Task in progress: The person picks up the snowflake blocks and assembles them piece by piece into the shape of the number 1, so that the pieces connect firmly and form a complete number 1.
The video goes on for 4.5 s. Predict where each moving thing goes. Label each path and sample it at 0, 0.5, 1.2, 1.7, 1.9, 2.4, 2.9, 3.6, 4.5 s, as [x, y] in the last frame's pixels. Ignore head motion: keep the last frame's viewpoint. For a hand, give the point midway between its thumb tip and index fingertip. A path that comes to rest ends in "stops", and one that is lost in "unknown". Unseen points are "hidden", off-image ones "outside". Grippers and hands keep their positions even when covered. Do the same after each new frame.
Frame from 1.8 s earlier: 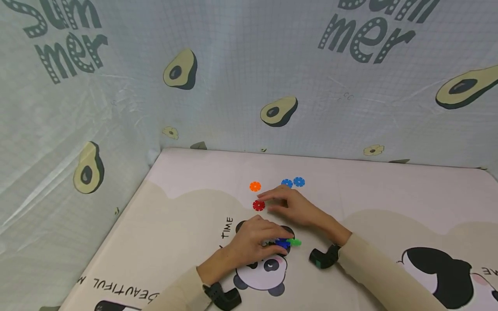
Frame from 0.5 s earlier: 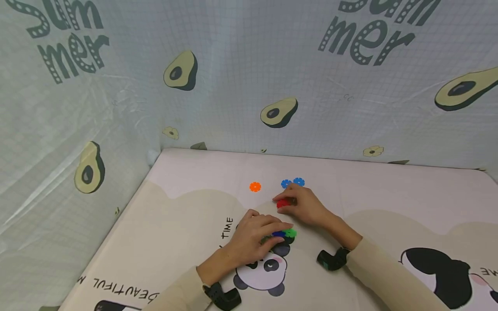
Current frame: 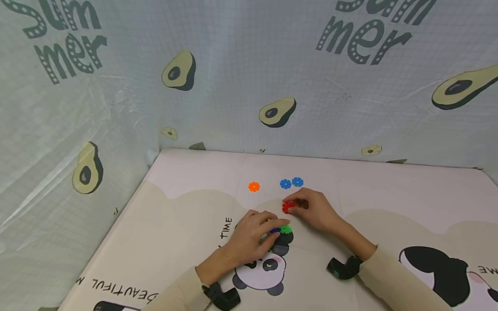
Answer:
red snowflake block: [288, 207] [293, 216] [294, 223] [294, 224] [294, 225] [294, 227] [294, 229] [292, 229] [288, 228]
right hand: [283, 206] [290, 215] [292, 221] [291, 222] [290, 224] [290, 225] [289, 226] [287, 227] [287, 222]

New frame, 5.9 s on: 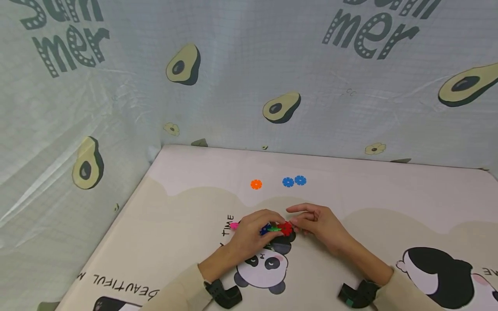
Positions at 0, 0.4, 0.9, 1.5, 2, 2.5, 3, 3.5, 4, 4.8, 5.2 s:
blue snowflake block: [288, 182] [288, 182] [289, 181] [287, 185] [290, 187] [294, 198] [298, 219] [296, 219] [296, 222] [292, 224] [292, 223]
right hand: [286, 215] [293, 197] [288, 182] [286, 184] [287, 186] [292, 198] [296, 219] [295, 220] [294, 223] stops

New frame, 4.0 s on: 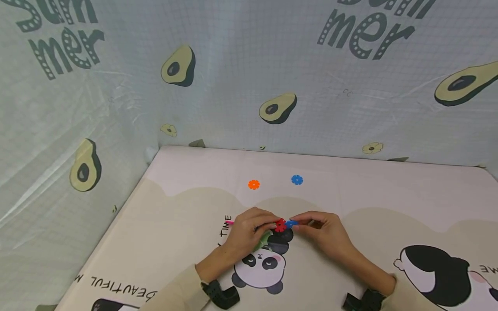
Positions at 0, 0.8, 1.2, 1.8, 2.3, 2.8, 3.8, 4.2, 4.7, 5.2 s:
red snowflake block: [280, 225] [278, 227] [277, 226] [276, 228] [274, 226] [274, 226] [271, 222] stops
blue snowflake block: [291, 224] [286, 226] [287, 225] [286, 225] [285, 223] [285, 222] stops
blue snowflake block: [296, 180] [296, 180] [296, 180] [296, 180] [296, 180] [296, 180] [297, 178] [299, 179] [301, 181] [304, 187]
right hand: [289, 224] [285, 226] [286, 225] [286, 226] [288, 221] [294, 191] [293, 178] [294, 178] [294, 180] [302, 183]

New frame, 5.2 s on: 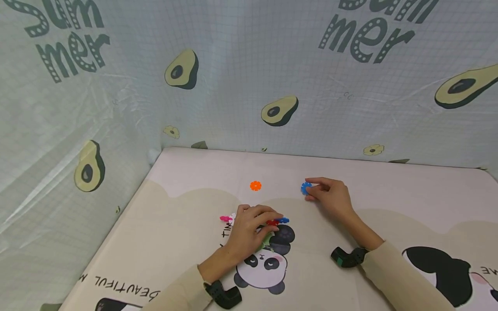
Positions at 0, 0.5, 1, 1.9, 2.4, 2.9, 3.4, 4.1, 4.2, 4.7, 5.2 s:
blue snowflake block: [306, 188] [303, 203] [297, 218] [295, 222] [293, 224] [292, 226] [292, 226] [291, 227] stops
right hand: [303, 184] [299, 200] [294, 214] [291, 217] [292, 221] stops

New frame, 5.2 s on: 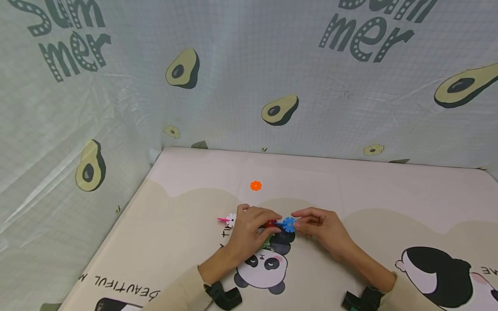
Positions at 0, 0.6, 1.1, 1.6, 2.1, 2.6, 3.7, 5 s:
orange snowflake block: [256, 186] [256, 186] [256, 186] [256, 186] [256, 186] [256, 186] [267, 196] [293, 211]
right hand: [290, 220] [285, 219] [286, 219] [288, 209] [273, 194] [260, 192] [259, 195] [287, 209]

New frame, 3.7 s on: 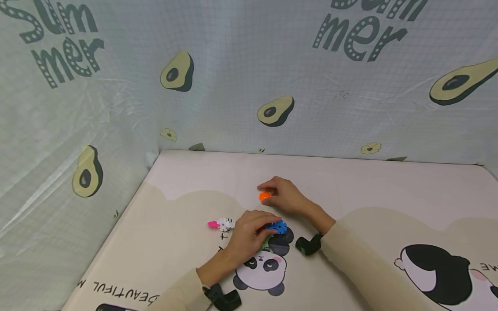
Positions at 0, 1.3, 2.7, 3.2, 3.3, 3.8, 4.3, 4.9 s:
orange snowflake block: [265, 197] [290, 212] [294, 226] stops
right hand: [257, 196] [285, 210] [289, 223] [289, 225] [289, 225] [287, 227] stops

